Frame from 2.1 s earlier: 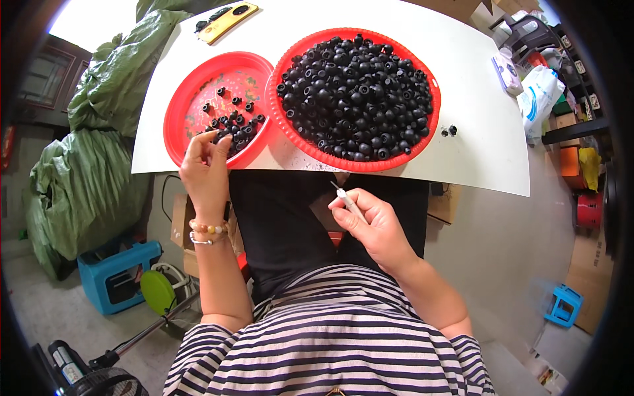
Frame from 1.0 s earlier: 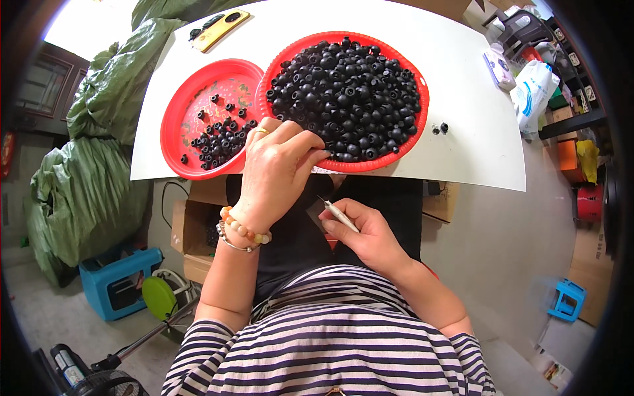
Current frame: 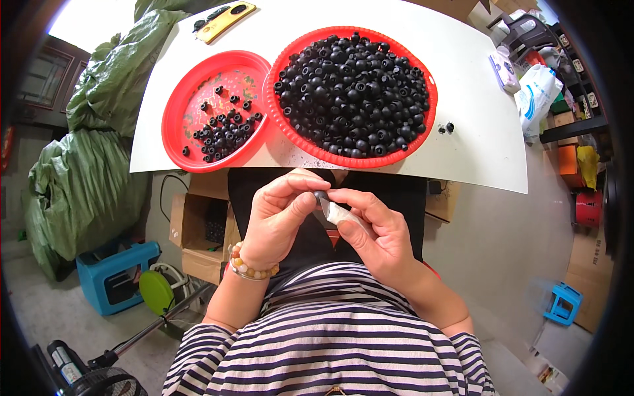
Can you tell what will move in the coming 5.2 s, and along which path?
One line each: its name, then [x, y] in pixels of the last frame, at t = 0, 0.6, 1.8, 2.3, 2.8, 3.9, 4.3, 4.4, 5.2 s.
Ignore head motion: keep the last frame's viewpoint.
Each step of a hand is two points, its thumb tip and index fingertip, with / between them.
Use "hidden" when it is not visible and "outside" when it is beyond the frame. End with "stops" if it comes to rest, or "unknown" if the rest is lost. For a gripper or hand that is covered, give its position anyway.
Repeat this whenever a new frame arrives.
small craft knife with white wrapped handle: [340, 215] [340, 215] [339, 208] [354, 192] [357, 185] [350, 204] [326, 236] [330, 235] [335, 237]
small round black cap: [320, 196] [322, 194] [320, 192] [328, 210] [329, 202] hidden hidden hidden hidden
left hand: [310, 197]/[324, 183] [312, 194]/[325, 184] [305, 189]/[323, 181] [314, 195]/[335, 200] [312, 197]/[337, 196] [214, 138]/[205, 127] [357, 163]/[366, 150] [377, 168]/[386, 153] [349, 159]/[349, 147]
right hand: [340, 225]/[334, 197] [342, 225]/[336, 198] [346, 214]/[333, 195] [334, 208]/[334, 185] [342, 192]/[335, 187] [335, 213]/[333, 206] [322, 247]/[323, 235] [325, 246]/[325, 233] [329, 247]/[330, 237]

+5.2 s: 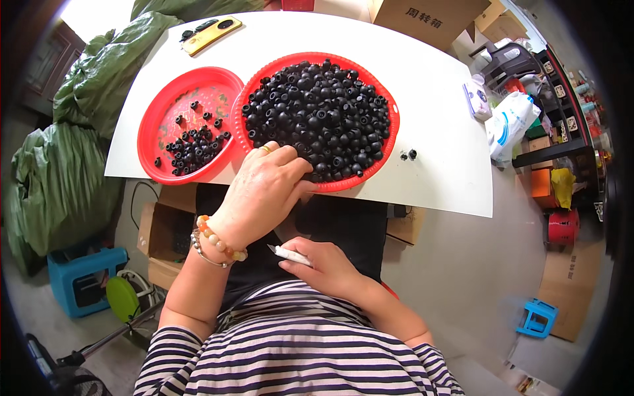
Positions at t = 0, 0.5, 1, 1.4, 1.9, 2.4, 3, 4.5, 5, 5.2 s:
small craft knife with white wrapped handle: [291, 255] [293, 255] [295, 255] [304, 246] [308, 245] [297, 249] [296, 250] [294, 235] [302, 224] [307, 221]
small round black cap: hidden hidden hidden [283, 192] [273, 225] [275, 231] [274, 233] [273, 225] [279, 233] [272, 227]
left hand: [306, 183]/[306, 171] [310, 190]/[301, 174] [312, 184]/[300, 181] [289, 206]/[289, 182] [269, 233]/[277, 214] [271, 241]/[272, 222] [271, 244]/[272, 228] [260, 221]/[280, 221] [267, 223]/[285, 234] [260, 212]/[280, 230]
right hand: [285, 265]/[287, 255] [286, 264]/[287, 255] [287, 263]/[288, 254] [295, 254]/[294, 242] [302, 257]/[299, 231] [294, 259]/[291, 236] [293, 261]/[288, 234] [302, 243]/[293, 228] [285, 234]/[286, 227] [295, 226]/[291, 215]

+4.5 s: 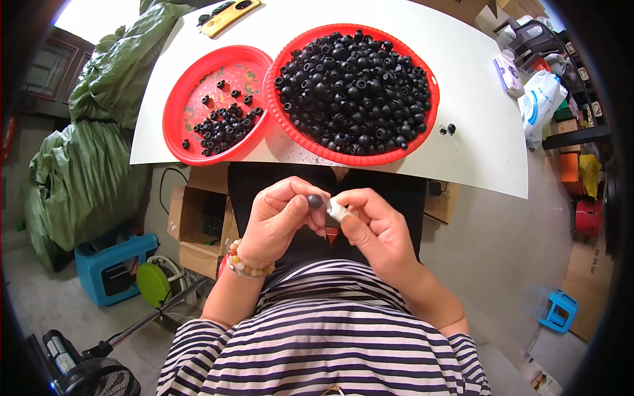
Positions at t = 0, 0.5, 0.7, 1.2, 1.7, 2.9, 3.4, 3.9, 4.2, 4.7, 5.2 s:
small craft knife with white wrapped handle: [338, 212] [346, 200] [351, 196] [333, 213] [330, 221] [329, 222] [327, 217] [337, 190] [343, 191] [349, 185] [325, 208]
small round black cap: [315, 201] [321, 210] [313, 204] [310, 196] [308, 202] [309, 204] [307, 199] [304, 197] [311, 202] [315, 207] [291, 187]
left hand: [301, 197]/[322, 198] [309, 199]/[327, 211] [300, 188]/[322, 207] [294, 182]/[316, 198] [289, 186]/[315, 201] [297, 194]/[316, 211] [293, 193]/[313, 204] [286, 183]/[311, 203] [293, 184]/[315, 209] [298, 188]/[317, 210] [280, 168]/[291, 202]
right hand: [347, 220]/[337, 205] [329, 210]/[330, 203] [340, 201]/[334, 190] [331, 224]/[327, 194] [324, 236]/[323, 205] [327, 236]/[317, 207] [324, 229]/[317, 205] [344, 202]/[328, 182] [330, 205]/[326, 184] [332, 195]/[328, 197] [331, 219]/[319, 190]

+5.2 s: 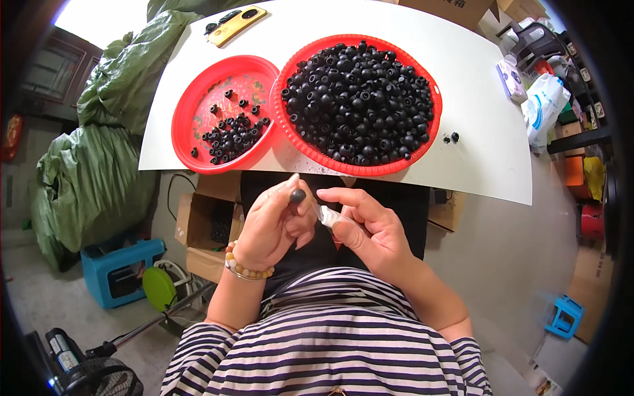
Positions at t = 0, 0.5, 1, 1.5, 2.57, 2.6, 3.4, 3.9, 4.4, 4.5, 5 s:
small craft knife with white wrapped handle: [330, 217] [341, 237] [343, 240] [347, 241] [344, 243] [344, 243] [344, 198] [350, 215] [343, 228] stops
small round black cap: [297, 196] [315, 225] [319, 231] [321, 230] [321, 235] [321, 235] [321, 230] hidden hidden hidden hidden
left hand: [286, 178]/[297, 211] [317, 205]/[309, 237] [320, 211]/[318, 242] [320, 212]/[326, 237] [321, 219]/[337, 236] [321, 219]/[338, 236] [320, 208]/[320, 239] [220, 140]/[220, 140] [346, 154]/[335, 146] [352, 153]/[339, 147] [331, 149]/[325, 139]
right hand: [335, 228]/[324, 200] [339, 248]/[327, 219] [345, 248]/[332, 224] [347, 250]/[334, 225] [347, 250]/[334, 228] [347, 250]/[333, 228] [328, 213]/[327, 185] [338, 225]/[334, 213] [330, 238]/[329, 226] stops

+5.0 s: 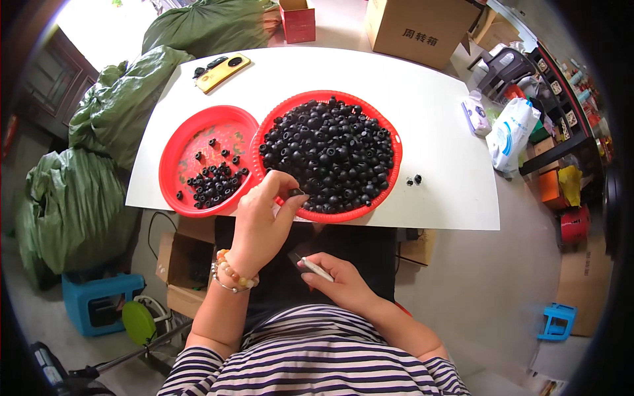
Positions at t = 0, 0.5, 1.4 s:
small craft knife with white wrapped handle: [315, 268] [324, 249] [319, 261]
small round black cap: [296, 193] [293, 239] [301, 245]
left hand: [301, 200]/[296, 191] [297, 253]/[297, 233] [297, 252]/[307, 238]
right hand: [305, 277]/[302, 267] [325, 256]/[317, 243] [319, 272]/[313, 247]

